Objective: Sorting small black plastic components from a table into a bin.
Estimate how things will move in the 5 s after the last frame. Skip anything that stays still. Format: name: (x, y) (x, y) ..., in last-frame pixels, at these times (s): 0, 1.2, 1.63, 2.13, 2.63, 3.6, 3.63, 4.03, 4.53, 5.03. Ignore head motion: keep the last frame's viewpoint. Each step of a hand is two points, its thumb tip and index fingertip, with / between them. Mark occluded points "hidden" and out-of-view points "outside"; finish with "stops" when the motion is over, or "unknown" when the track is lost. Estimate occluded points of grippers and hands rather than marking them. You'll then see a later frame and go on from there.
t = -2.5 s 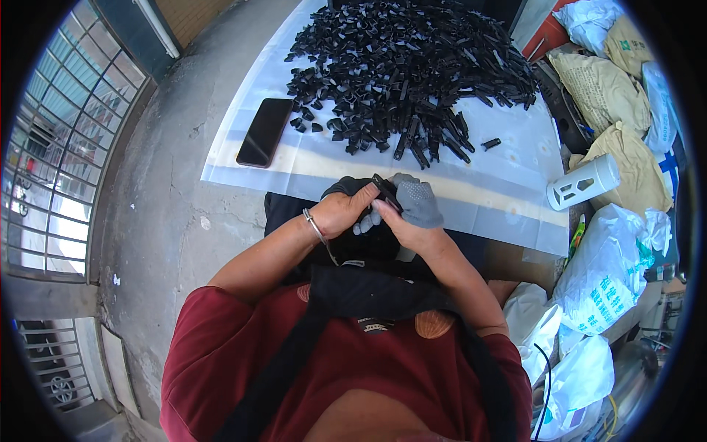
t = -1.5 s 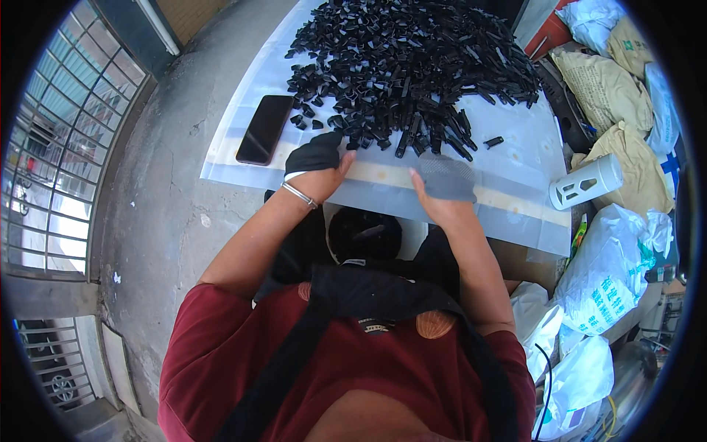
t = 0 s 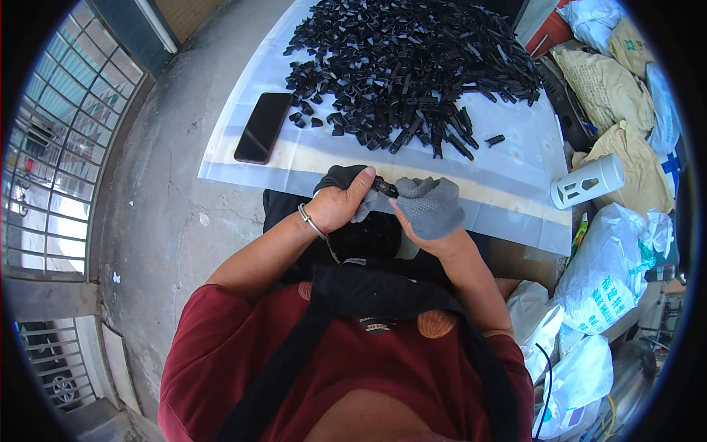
long black plastic clip: hidden (397, 187) (383, 190) (387, 190) (383, 193) hidden hidden hidden hidden hidden
long black plastic clip: hidden hidden hidden hidden hidden (410, 158) (407, 163) (390, 191) (389, 193) (384, 198)
small black plastic cap: hidden hidden hidden hidden hidden (366, 158) (369, 165) (380, 190) (377, 188) hidden
left hand: (372, 169)/(369, 189) (367, 182)/(369, 155) (371, 174)/(383, 183) (371, 169)/(373, 184) (378, 178)/(374, 188) (361, 150)/(359, 134) (363, 159)/(361, 142) (382, 187)/(380, 185) (374, 174)/(373, 190) (379, 189)/(373, 200)
right hand: (396, 203)/(402, 192) (392, 194)/(394, 179) (379, 200)/(387, 187) (390, 200)/(397, 192) (388, 207)/(389, 199) (415, 165)/(416, 157) (410, 169)/(412, 162) (384, 201)/(390, 187) (397, 204)/(402, 194) (382, 215)/(383, 209)

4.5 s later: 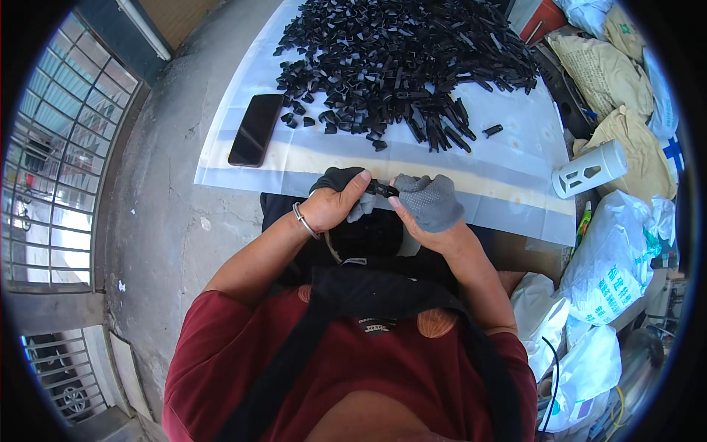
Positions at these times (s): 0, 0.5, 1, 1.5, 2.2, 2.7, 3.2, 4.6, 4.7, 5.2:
long black plastic clip: (386, 190) (380, 195) (375, 200) hidden hidden hidden hidden hidden hidden hidden
long black plastic clip: hidden hidden hidden hidden (424, 142) (424, 142) (424, 142) (424, 142) (419, 136) (420, 163)
left hand: (368, 171)/(369, 188) (375, 187)/(370, 198) (363, 185)/(364, 196) (381, 142)/(390, 134) (377, 178)/(379, 177) (375, 165)/(376, 181) (374, 161)/(373, 180) (373, 146)/(365, 141) (368, 137)/(368, 131) (363, 151)/(357, 136)
right hand: (394, 201)/(398, 190) (379, 212)/(380, 206) (375, 214)/(384, 207) (430, 133)/(437, 128) (389, 189)/(393, 172) (402, 190)/(408, 176) (398, 199)/(404, 190) (416, 162)/(426, 158) (420, 146)/(430, 146) (420, 169)/(426, 155)

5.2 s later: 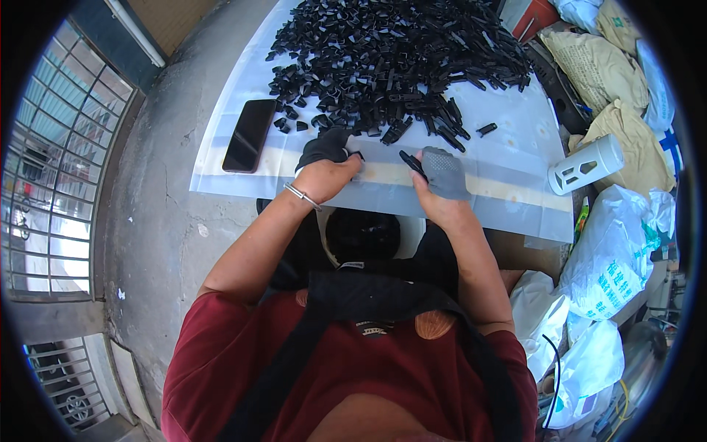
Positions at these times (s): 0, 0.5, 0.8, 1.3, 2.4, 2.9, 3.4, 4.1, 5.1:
long black plastic clip: (413, 165) (383, 192) (387, 186) hidden hidden hidden hidden hidden hidden
small black plastic cap: (357, 156) (367, 168) (374, 177) hidden hidden hidden hidden hidden hidden
long black plastic clip: hidden hidden hidden hidden hidden (396, 178) (379, 183) (375, 192) hidden
left hand: (356, 154)/(350, 139) (379, 182)/(383, 188) (367, 163)/(372, 184) (379, 187)/(372, 197) (340, 133)/(351, 127) (368, 176)/(366, 147) (362, 172)/(377, 180) (359, 177)/(364, 193) (344, 167)/(345, 151)
right hand: (414, 170)/(419, 156) (381, 200)/(387, 188) (396, 198)/(401, 187) (379, 214)/(379, 195) (460, 118)/(464, 116) (397, 185)/(395, 168) (374, 194)/(380, 175) (387, 206)/(392, 191) (380, 166)/(382, 158)

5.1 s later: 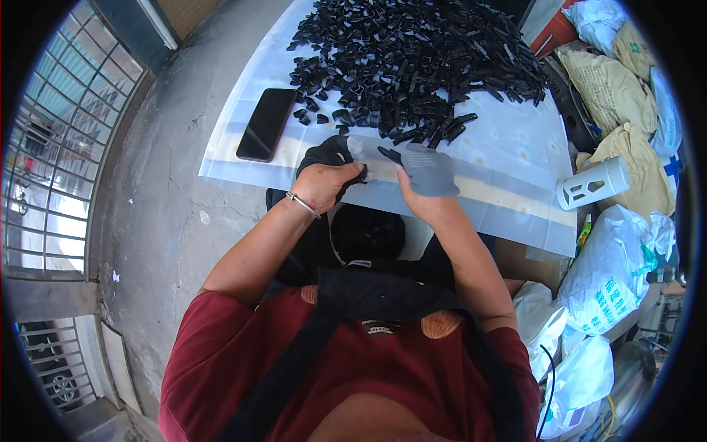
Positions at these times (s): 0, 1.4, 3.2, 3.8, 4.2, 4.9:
small black plastic cap: hidden hidden (366, 142) (366, 142) (371, 152) (379, 169)
left hand: (363, 163)/(365, 148) (381, 181)/(375, 192) (378, 165)/(381, 184) (382, 181)/(376, 191) (358, 143)/(369, 135) (372, 170)/(372, 158)
right hand: (398, 166)/(400, 158) (385, 210)/(387, 196) (398, 198)/(406, 188) (383, 210)/(387, 198) (438, 153)/(433, 146) (450, 160)/(448, 152)

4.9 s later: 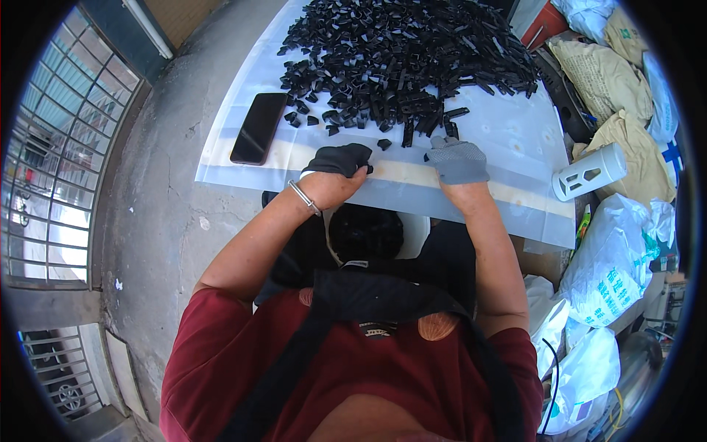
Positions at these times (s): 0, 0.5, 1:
small black plastic cap: (368, 168) (371, 188) (372, 184)
left hand: (362, 170)/(362, 158) (377, 196)/(379, 169) (370, 172)/(372, 193)
right hand: (440, 156)/(437, 148) (391, 203)/(390, 187) (394, 203)/(396, 189)

